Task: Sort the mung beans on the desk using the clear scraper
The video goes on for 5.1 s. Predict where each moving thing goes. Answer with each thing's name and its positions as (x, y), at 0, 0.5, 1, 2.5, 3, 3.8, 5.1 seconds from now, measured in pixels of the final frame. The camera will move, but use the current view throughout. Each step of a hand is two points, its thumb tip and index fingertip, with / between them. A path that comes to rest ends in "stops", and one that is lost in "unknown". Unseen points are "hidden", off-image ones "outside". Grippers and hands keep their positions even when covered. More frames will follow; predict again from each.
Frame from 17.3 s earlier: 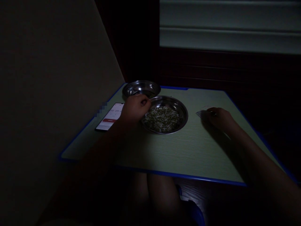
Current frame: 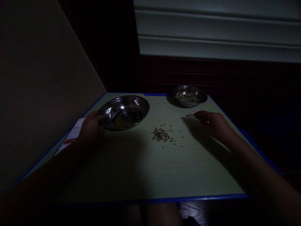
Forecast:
clear plastic protractor scraper: (193, 116) (183, 124) (177, 128) (160, 111) (160, 133) (187, 142) (173, 132)
right hand: (200, 120)/(193, 117) (191, 127)/(185, 126) (185, 133)/(177, 130) (165, 112)/(160, 112) (169, 136)/(161, 133) (189, 137)/(185, 131) (188, 140)/(175, 135)

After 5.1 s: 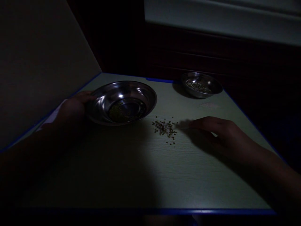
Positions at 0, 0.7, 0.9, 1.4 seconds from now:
clear plastic protractor scraper: (183, 126) (179, 130) (180, 132) (187, 142)
right hand: (202, 136)/(187, 129) (190, 136)/(180, 130) (191, 137)/(180, 131) (201, 146)/(185, 142)

